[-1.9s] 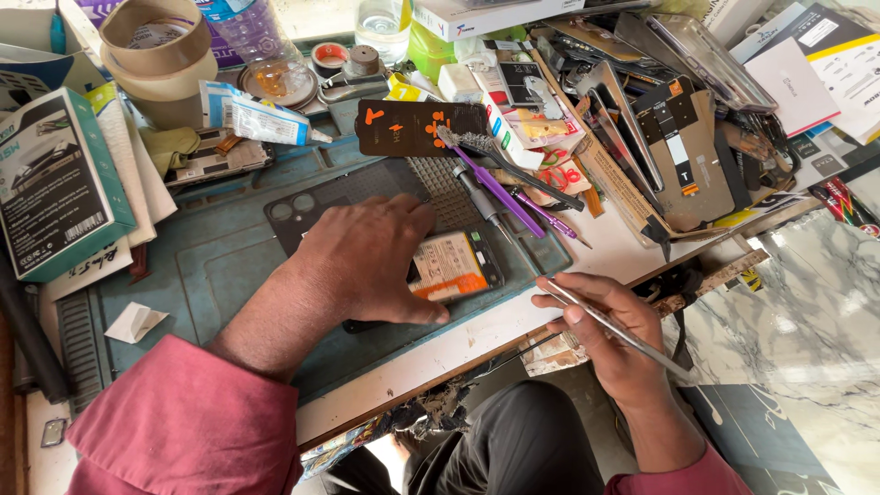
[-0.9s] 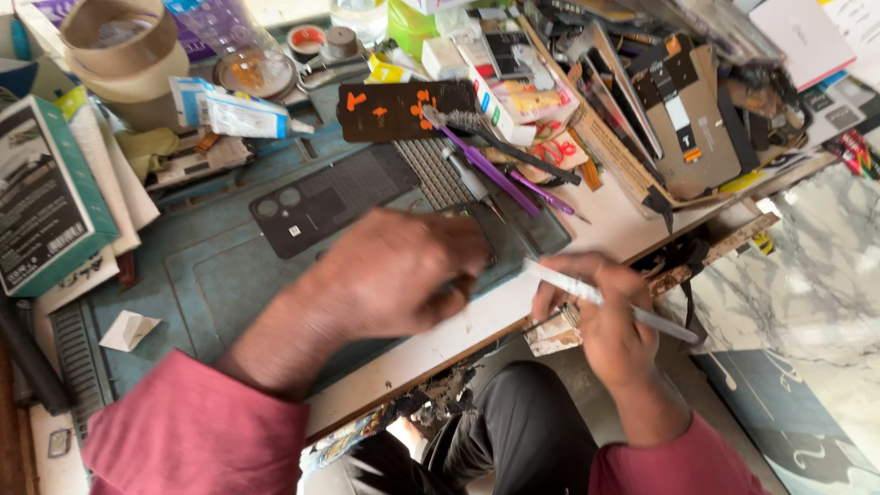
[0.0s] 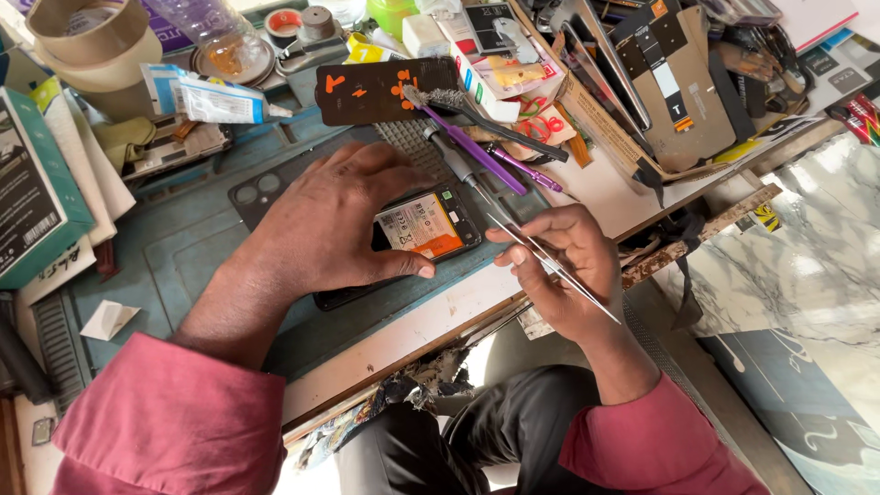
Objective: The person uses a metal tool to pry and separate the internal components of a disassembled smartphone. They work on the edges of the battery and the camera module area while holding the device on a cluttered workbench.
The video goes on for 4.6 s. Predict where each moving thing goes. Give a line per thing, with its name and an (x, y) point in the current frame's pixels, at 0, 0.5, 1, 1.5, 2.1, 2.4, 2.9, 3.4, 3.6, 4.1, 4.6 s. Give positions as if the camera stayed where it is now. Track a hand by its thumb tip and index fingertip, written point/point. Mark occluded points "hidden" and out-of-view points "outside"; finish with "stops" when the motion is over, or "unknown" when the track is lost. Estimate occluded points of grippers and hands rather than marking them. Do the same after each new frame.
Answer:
metal tweezers: (553, 267) (548, 273) (539, 286) (500, 291) (512, 293) (531, 286) (532, 288) (523, 291) stops
left hand: (426, 279)/(426, 181) (423, 280)/(418, 180) (426, 283)/(412, 193) (428, 285)/(412, 196) (429, 287)/(409, 204) (430, 288)/(409, 202) (430, 287)/(410, 203) (431, 289)/(409, 209) (433, 289)/(413, 200) (433, 287)/(413, 204) (433, 287)/(409, 208)
right hand: (515, 253)/(526, 229) (508, 256)/(514, 241) (500, 266)/(508, 252) (479, 269)/(487, 256) (486, 266)/(493, 250) (494, 262)/(500, 250) (494, 262)/(500, 252) (491, 263)/(499, 253) stops

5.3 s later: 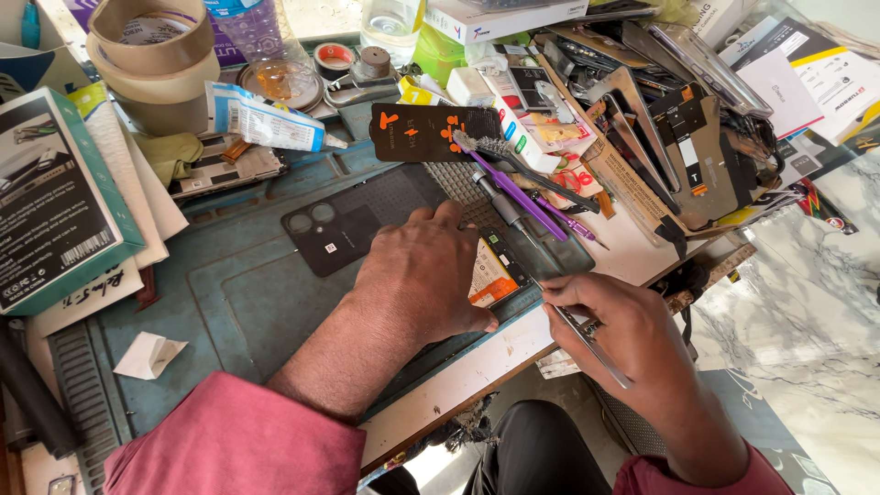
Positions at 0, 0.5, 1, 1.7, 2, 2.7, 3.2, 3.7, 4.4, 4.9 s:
metal tweezers: (583, 334) (583, 340) (577, 337) (572, 328) (575, 327) (574, 320) (561, 304) (585, 329) (639, 285) (611, 247)
left hand: (489, 335)/(459, 252) (488, 334)/(460, 250) (491, 334)/(460, 254) (491, 336)/(461, 255) (489, 336)/(461, 257) (492, 336)/(462, 256) (491, 337)/(462, 255) (505, 328)/(500, 232) (542, 363)/(485, 336) (486, 336)/(446, 249)
right hand: (550, 316)/(555, 297) (549, 318)/(555, 301) (548, 314)/(553, 299) (553, 314)/(548, 292) (551, 309)/(548, 290) (546, 302)/(547, 286) (538, 291)/(537, 273) (548, 309)/(554, 290) (638, 279)/(615, 272) (577, 255)/(575, 241)

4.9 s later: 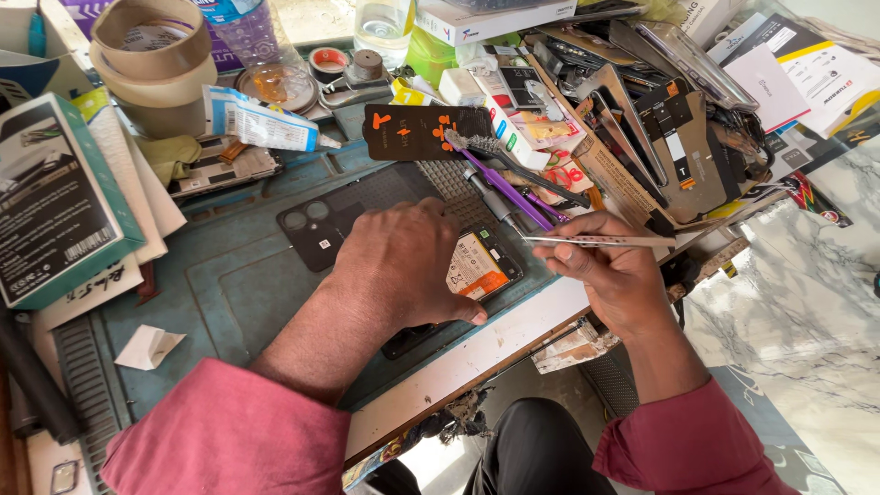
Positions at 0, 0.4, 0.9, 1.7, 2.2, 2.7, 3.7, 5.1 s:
metal tweezers: (600, 241) (584, 226) (577, 227) (580, 226) (563, 224) (566, 223) (570, 230) (578, 236)
left hand: (476, 329)/(437, 245) (472, 330)/(443, 229) (473, 329)/(446, 222) (473, 328)/(446, 222) (473, 329)/(449, 227) (471, 328)/(449, 223) stops
right hand: (566, 249)/(564, 236) (552, 248)/(547, 250) (546, 250)/(543, 250) (544, 250)/(542, 250) (535, 252)/(533, 252) (533, 249)/(533, 249) (538, 257)/(539, 251) (546, 260)/(548, 247)

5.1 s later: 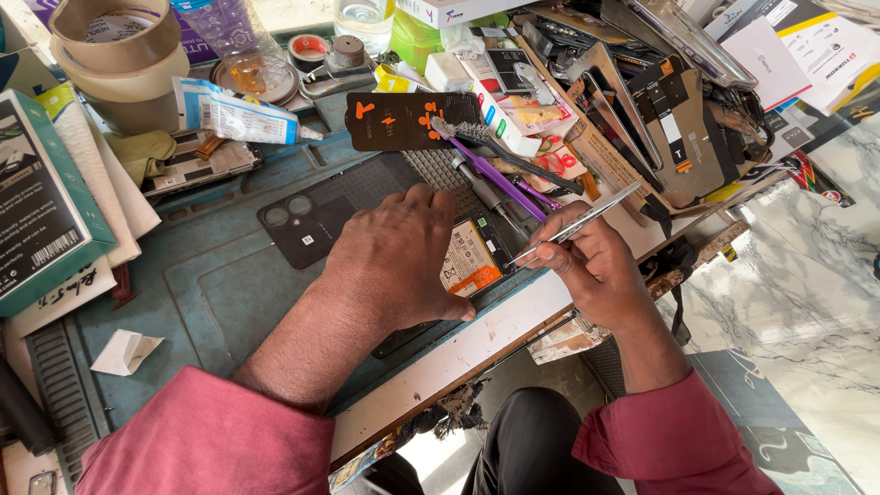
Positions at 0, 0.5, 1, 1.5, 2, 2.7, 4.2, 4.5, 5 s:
metal tweezers: (575, 224) (574, 222) (580, 238) (564, 255) (549, 284) (553, 268) (544, 260) stops
left hand: (466, 321)/(437, 211) (466, 321)/(436, 215) (468, 321)/(438, 216) (460, 340)/(432, 242) (461, 336)/(432, 239) (460, 337)/(434, 236) (462, 338)/(439, 234) unknown
right hand: (542, 250)/(544, 236) (540, 249)/(544, 235) (552, 241)/(558, 229) (536, 248)/(526, 230) (520, 267)/(519, 246) (518, 254)/(513, 235) (514, 251)/(504, 232) stops

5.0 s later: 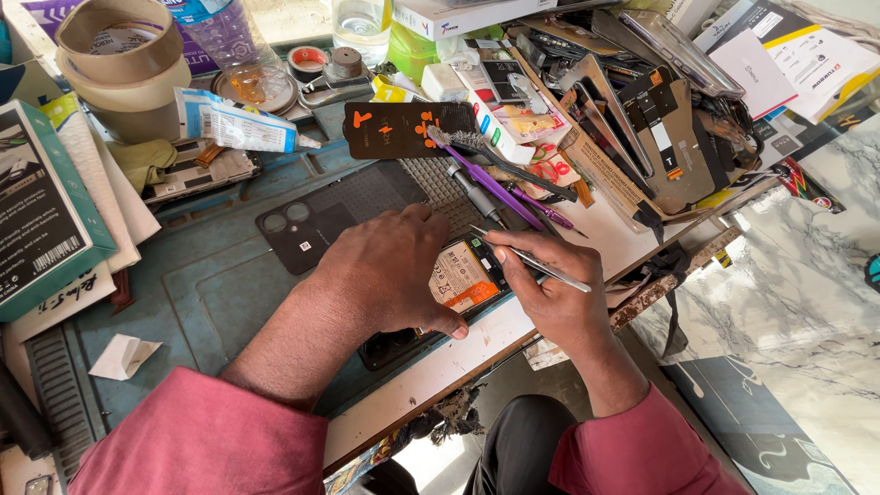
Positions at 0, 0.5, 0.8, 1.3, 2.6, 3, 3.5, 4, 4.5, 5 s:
metal tweezers: (532, 261) (547, 269) (551, 286) (540, 275) (560, 256) (556, 258) (556, 266) (558, 262) (563, 265) (576, 261)
black phone back cover: (341, 214) (341, 214) (341, 214) (341, 214) (341, 214) (349, 208) (354, 212) (347, 218) (350, 221) (369, 224)
left hand: (456, 343)/(432, 241) (457, 344)/(431, 243) (456, 345)/(431, 244) (456, 344)/(430, 245) (443, 299)/(426, 236) (359, 235)/(312, 175) (361, 248)/(307, 178) (356, 259)/(307, 204) (360, 256)/(299, 194) (361, 214)/(336, 196)
right hand: (504, 252)/(495, 232) (516, 255)/(512, 238) (512, 263)/(513, 246) (511, 262)/(510, 248) (522, 238)/(519, 225) (517, 243)/(512, 222) (524, 250)/(514, 231) (532, 247)/(520, 227) (535, 247)/(523, 227) (566, 244)/(538, 230)

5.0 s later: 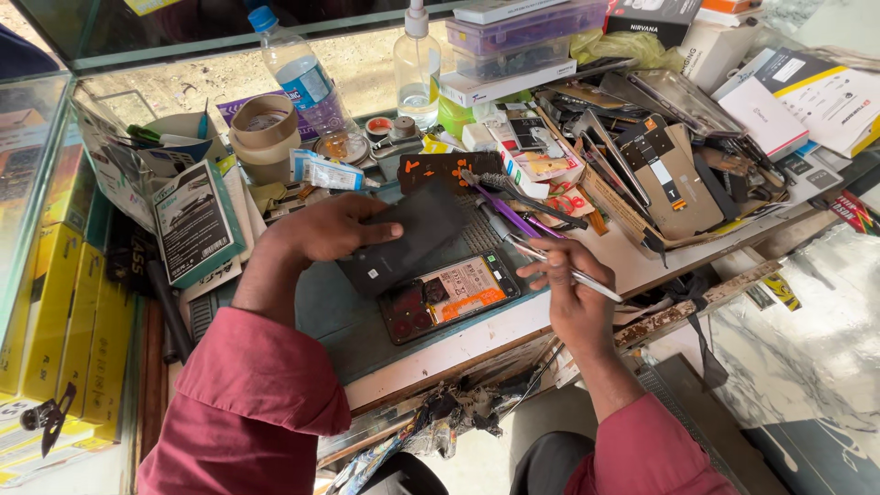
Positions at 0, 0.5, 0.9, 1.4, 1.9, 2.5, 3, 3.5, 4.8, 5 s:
metal tweezers: (564, 269) (587, 263) (583, 268) (582, 278) (552, 295) (567, 274) (561, 271) (592, 262) (558, 294) (558, 296)
opened smartphone with exposed battery: (448, 296) (448, 296) (448, 296) (448, 296) (445, 301) (403, 262) (383, 249) (373, 240) stops
black phone back cover: (404, 239) (433, 288) (439, 289) (436, 279) (441, 278) (406, 251) (387, 238) (431, 265) (427, 276) (428, 276)
left hand: (401, 235)/(387, 225) (430, 295)/(412, 287) (434, 292)/(410, 277) (444, 305)/(414, 251) (460, 319)/(439, 257) (422, 284)/(401, 231) (397, 271)/(383, 217) (448, 299)/(433, 235) (457, 300)/(477, 263) (458, 301)/(477, 264)
right hand: (552, 254)/(535, 246) (568, 249)/(556, 240) (552, 259)/(554, 241) (546, 262)/(539, 247) (519, 291)/(521, 273) (531, 276)/(536, 253) (529, 274)/(530, 251) (587, 250)/(554, 225) (519, 291)/(522, 284) (519, 293)/(521, 285)

